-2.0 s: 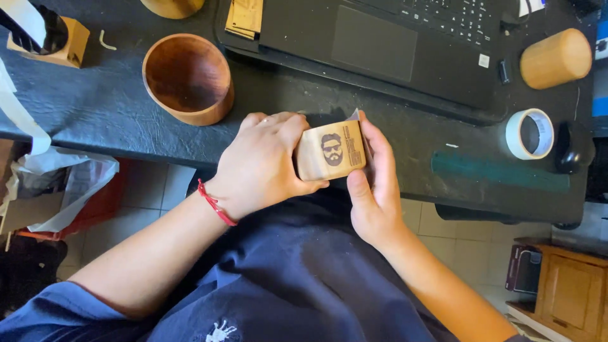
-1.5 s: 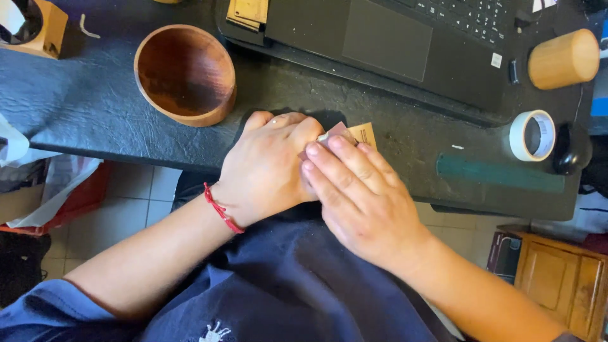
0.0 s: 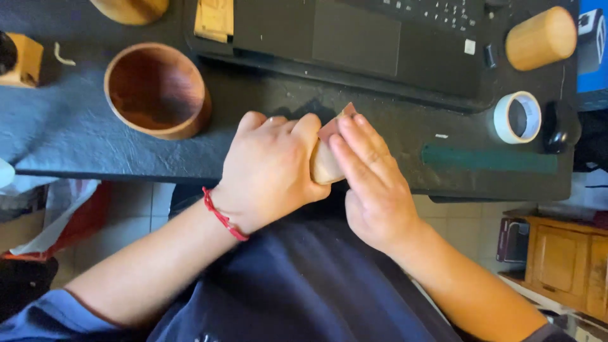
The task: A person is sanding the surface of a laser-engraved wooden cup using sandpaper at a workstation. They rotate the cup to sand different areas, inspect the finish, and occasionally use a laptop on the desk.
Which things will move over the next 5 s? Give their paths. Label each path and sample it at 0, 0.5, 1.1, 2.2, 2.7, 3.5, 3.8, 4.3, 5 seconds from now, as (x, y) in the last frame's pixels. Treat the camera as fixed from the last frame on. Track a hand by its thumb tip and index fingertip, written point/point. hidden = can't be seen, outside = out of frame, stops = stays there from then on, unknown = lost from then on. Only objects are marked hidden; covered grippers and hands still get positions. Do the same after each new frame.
laser-engraved light wooden cup: (330, 157) (336, 156) (326, 154) (339, 150) (338, 160) (346, 150) (341, 155) (348, 150) (332, 160)
reddish sandpaper piece: (339, 122) (347, 108) (341, 116) (351, 110) (351, 124) (358, 109) (355, 114) (351, 102) (348, 128)
left hand: (323, 160)/(307, 150) (321, 180)/(303, 154) (319, 177)/(300, 149) (328, 192)/(305, 155) (344, 182)/(330, 146) (345, 193)/(325, 158) (348, 187)/(336, 154) (347, 189)/(329, 155) (328, 188)/(324, 139)
right hand: (361, 166)/(336, 141) (383, 145)/(354, 122) (375, 174)/(340, 136) (380, 178)/(364, 116) (364, 167)/(348, 145) (383, 165)/(363, 120) (375, 157)/(352, 139) (392, 161)/(360, 114) (363, 180)/(348, 147)

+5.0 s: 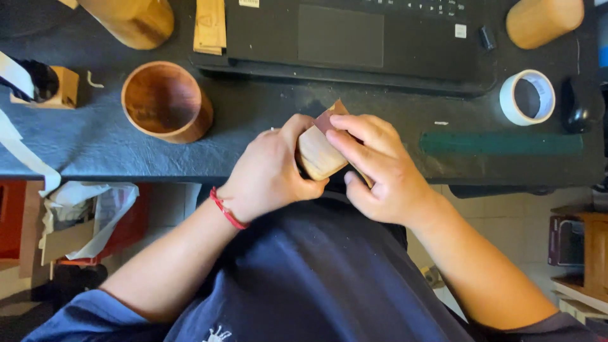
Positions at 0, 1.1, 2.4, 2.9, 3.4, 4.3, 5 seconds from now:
laser-engraved light wooden cup: (325, 152) (357, 180) hidden hidden hidden outside outside
reddish sandpaper piece: (333, 119) (336, 105) hidden hidden hidden hidden (381, 114)
left hand: (323, 178)/(316, 133) (369, 222)/(334, 187) unknown
right hand: (355, 168)/(331, 135) (355, 181)/(365, 138) unknown

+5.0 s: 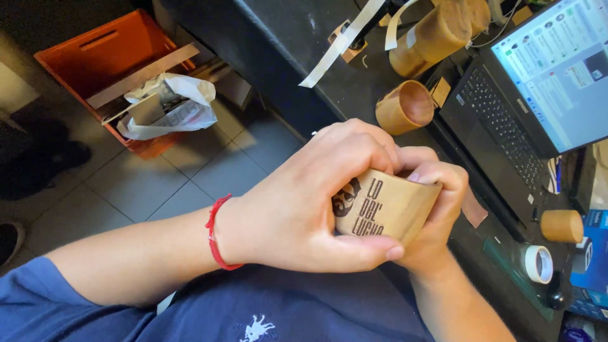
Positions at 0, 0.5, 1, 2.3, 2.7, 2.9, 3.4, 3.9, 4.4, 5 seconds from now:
laser-engraved light wooden cup: (385, 209) (390, 218) (404, 220) (434, 209) (477, 254) (483, 273) (471, 280) (460, 287) (452, 295) (476, 285)
left hand: (401, 251)/(385, 185) (365, 155)/(379, 181) (375, 245)/(393, 168) (426, 232)/(428, 198) (456, 264)/(483, 242) (461, 279)/(487, 259) (446, 297)/(461, 282) (444, 290)/(455, 267) (438, 304)/(451, 279) (465, 297)/(468, 274)
right hand: (383, 213)/(421, 187) (369, 263)/(429, 190) (412, 266)/(433, 203) outside unknown

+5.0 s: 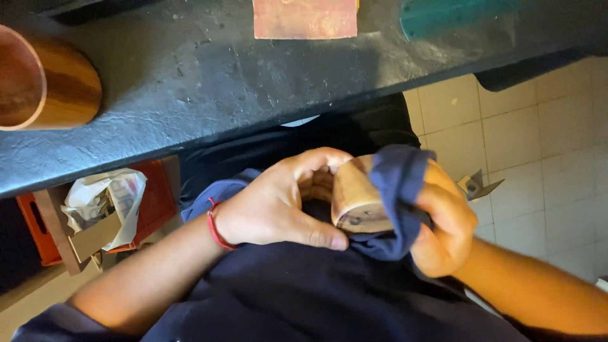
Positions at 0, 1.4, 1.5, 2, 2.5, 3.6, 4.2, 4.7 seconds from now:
laser-engraved light wooden cup: (366, 195) (341, 171) (342, 162) (361, 217) (372, 211) (355, 199) (323, 164) (227, 90)
left hand: (343, 248)/(360, 171) (366, 260)/(327, 204) (365, 238)/(338, 207) (350, 262)/(348, 240) (397, 249)/(372, 247) (352, 235)/(337, 228) (327, 235)/(315, 192) (243, 129)/(219, 107)
right hand: (415, 224)/(391, 194) (359, 276)/(356, 193) (349, 268)/(330, 203) (443, 192)/(362, 156) (432, 205)/(423, 190) unknown

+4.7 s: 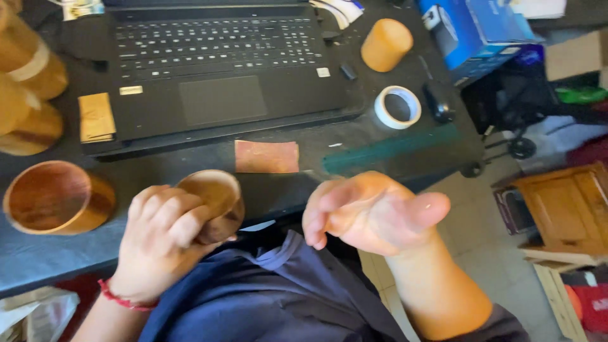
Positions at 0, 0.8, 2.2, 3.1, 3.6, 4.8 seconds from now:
laser-engraved light wooden cup: (211, 203) (198, 191) stops
left hand: (224, 228)/(212, 213) (173, 260)/(156, 231) (266, 300)/(251, 297) (270, 292)/(257, 289) (271, 289)/(258, 289) outside
right hand: (442, 202)/(327, 206) (283, 233)/(249, 210) (350, 193)/(342, 223) (339, 218)/(352, 188) (354, 219)/(360, 195) (306, 225)/(290, 193)

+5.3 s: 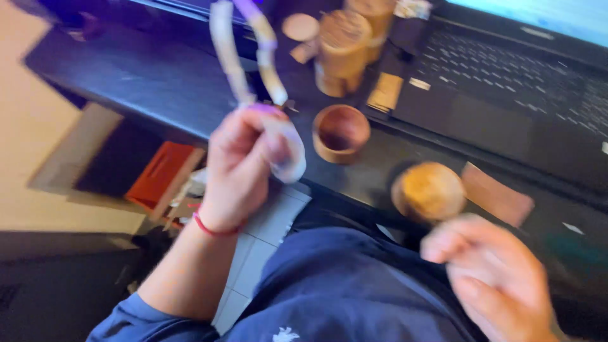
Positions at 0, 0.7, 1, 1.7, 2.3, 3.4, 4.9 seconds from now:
short strip of white masking tape: (293, 150) (389, 220) (398, 212) (403, 187) (409, 187) (424, 207) hidden
left hand: (275, 132)/(274, 133) (400, 219)/(395, 210) (395, 215)/(391, 194) (394, 201)/(399, 193) (403, 206)/(412, 188) (416, 224)/(421, 204) (508, 269)/(543, 268)
right hand: (467, 286)/(455, 231) (433, 327)/(400, 225) (420, 318)/(411, 215) (421, 240)/(415, 217) (414, 238)/(418, 209) (464, 272)/(433, 217) (495, 269)/(461, 245)

